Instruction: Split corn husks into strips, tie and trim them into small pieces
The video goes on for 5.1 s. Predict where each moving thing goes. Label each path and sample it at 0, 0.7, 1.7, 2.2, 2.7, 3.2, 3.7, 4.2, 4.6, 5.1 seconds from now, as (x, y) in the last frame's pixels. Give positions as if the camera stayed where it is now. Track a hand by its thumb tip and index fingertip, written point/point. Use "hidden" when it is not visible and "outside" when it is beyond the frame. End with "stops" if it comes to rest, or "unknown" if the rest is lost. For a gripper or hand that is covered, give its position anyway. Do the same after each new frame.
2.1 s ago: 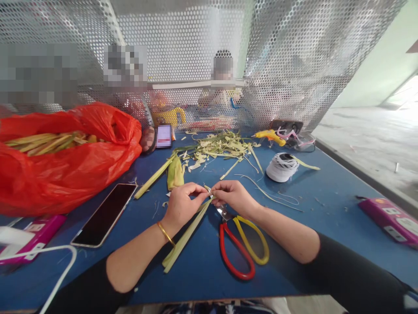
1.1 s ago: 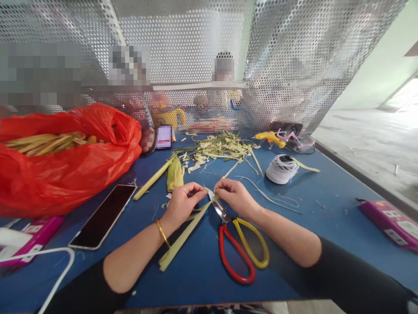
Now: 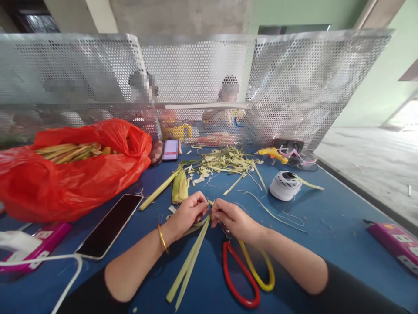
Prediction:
tied bunch of pale green corn husk strips: (195, 249) (195, 251) (210, 235) (208, 205) (203, 201) (195, 187) (193, 179) (195, 176) (196, 178) (198, 179)
scissors with red and yellow handles: (236, 251) (236, 251) (236, 251) (236, 251) (236, 251) (234, 245) (258, 228) (245, 221) (242, 223) (240, 219)
left hand: (212, 203)/(205, 208) (210, 205)/(206, 210) (227, 209)/(221, 206) (230, 190)/(228, 188) (228, 185)/(216, 190) (216, 178)/(212, 182) (209, 173)/(208, 175) (209, 174)/(208, 177) (208, 175)/(210, 178) (209, 179)/(210, 182)
right hand: (214, 214)/(215, 218) (216, 216)/(216, 220) (219, 196)/(220, 200) (238, 179)/(236, 183) (224, 191)/(225, 195) (246, 262)/(231, 231) (249, 241)/(244, 227) (262, 197)/(230, 220) (255, 194)/(221, 218) (248, 195)/(220, 215)

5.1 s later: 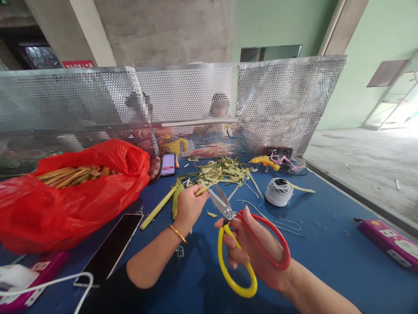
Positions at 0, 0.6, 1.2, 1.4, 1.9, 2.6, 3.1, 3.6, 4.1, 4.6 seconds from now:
tied bunch of pale green corn husk strips: (197, 194) (199, 194) (199, 209) (201, 213) (216, 212) (223, 190) (233, 208) (225, 209) (227, 213) (214, 201)
scissors with red and yellow handles: (238, 229) (242, 226) (237, 237) stops
left hand: (207, 192)/(209, 195) (211, 192)/(209, 197) (222, 194)/(212, 198) (224, 195)/(214, 199) (214, 191)/(221, 189) (216, 188)/(217, 185) (215, 196)/(224, 192) (224, 207)/(229, 203) (232, 212)/(238, 211) (217, 194)/(221, 193)
right hand: (243, 205)/(220, 227) (235, 208)/(226, 228) (217, 202)/(216, 201) (213, 201)/(218, 210) (223, 200)/(221, 204) (229, 198)/(229, 205) (239, 192)/(226, 203) (226, 206)/(226, 201) (232, 191)/(232, 197) (222, 199)/(217, 212)

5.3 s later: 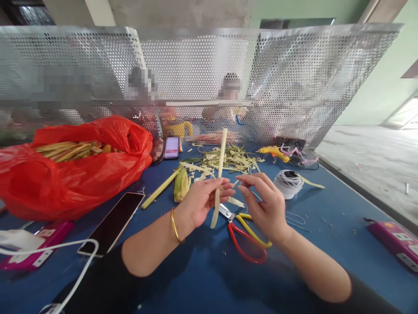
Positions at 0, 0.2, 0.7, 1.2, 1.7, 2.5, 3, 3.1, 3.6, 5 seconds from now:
tied bunch of pale green corn husk strips: (219, 181) (231, 188) (230, 191) (222, 181) (210, 177) (222, 199) (222, 191) (216, 185) (232, 198) (235, 187)
left hand: (224, 179)/(229, 182) (241, 191)/(240, 197) (226, 207)/(228, 210) (222, 183)/(230, 183) (214, 173)/(221, 170) (225, 187)/(234, 187) (220, 180)/(233, 184) (214, 175)/(224, 177) (240, 196)/(240, 207) (243, 196)/(238, 192)
right hand: (242, 186)/(236, 181) (233, 186)/(229, 168) (219, 193)/(217, 197) (240, 187)/(239, 191) (224, 207)/(214, 201) (227, 207)/(219, 209) (227, 187)/(227, 192) (227, 190)/(228, 194) (241, 185)/(238, 194) (238, 183)/(239, 194)

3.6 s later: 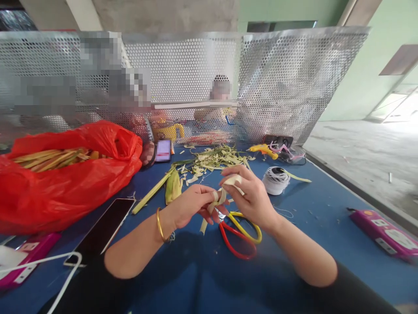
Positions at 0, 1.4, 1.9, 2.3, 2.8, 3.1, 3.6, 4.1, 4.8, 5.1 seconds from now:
tied bunch of pale green corn husk strips: (219, 197) (223, 186) (213, 185) (217, 186) (216, 189) (217, 188) (213, 187) (214, 188) (218, 192) (219, 190)
left hand: (226, 195)/(228, 206) (230, 194)/(227, 191) (218, 183)/(212, 183) (219, 186)/(214, 186) (223, 190)/(217, 191) (223, 190)/(217, 192) (223, 188)/(215, 191) (221, 188)/(214, 189) (224, 191)/(217, 194) (223, 191)/(216, 193)
right hand: (227, 184)/(224, 193) (226, 182)/(228, 193) (222, 187)/(216, 175) (226, 184)/(222, 185) (223, 182)/(231, 197) (224, 186)/(235, 200) (218, 189)/(221, 195) (220, 190)/(219, 192) (230, 180)/(216, 182) (225, 187)/(222, 188)

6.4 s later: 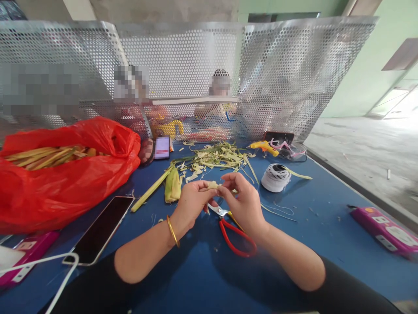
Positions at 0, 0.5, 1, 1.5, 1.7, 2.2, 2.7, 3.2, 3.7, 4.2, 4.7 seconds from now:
tied bunch of pale green corn husk strips: (214, 187) (212, 192) (229, 207) (231, 214) (231, 215) (231, 211) (220, 184) (220, 190) (218, 188) (207, 177) (207, 179)
left hand: (224, 189)/(219, 190) (222, 198)/(215, 174) (228, 211)/(229, 192) (234, 225)/(231, 227) (235, 231)/(232, 233) (239, 226)/(239, 223) (227, 194)/(223, 197) (232, 198)/(226, 203) (229, 194)/(226, 200) (214, 180)/(219, 176) (213, 179)/(218, 177)
right hand: (223, 188)/(222, 182) (218, 187)/(219, 182) (221, 186)/(225, 192) (226, 172)/(228, 181) (229, 170)/(229, 179) (233, 167)/(232, 168) (230, 192)/(216, 175) (232, 167)/(231, 176) (235, 164)/(231, 171) (211, 192)/(216, 201) (217, 198)/(224, 210)

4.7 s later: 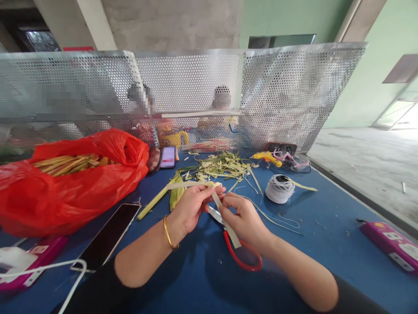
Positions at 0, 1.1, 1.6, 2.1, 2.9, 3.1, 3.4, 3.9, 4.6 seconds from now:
tied bunch of pale green corn husk strips: (212, 188) (215, 198) (224, 205) (223, 209) (218, 186) (218, 188) (219, 189) (219, 189) (214, 189)
left hand: (218, 189)/(222, 187) (225, 191)/(226, 199) (231, 203)/(232, 212) (238, 219)/(239, 226) (226, 191)/(228, 187) (228, 192)/(228, 190) (228, 193)/(229, 191) (226, 191)/(228, 193) (210, 188)/(219, 187)
right hand: (221, 208)/(228, 219) (226, 191)/(225, 201) (226, 193)/(230, 198) (219, 203)/(219, 208) (221, 200)/(222, 209) (212, 205)/(211, 211) (214, 204)/(213, 212) (217, 211)/(224, 220) (218, 200)/(218, 198)

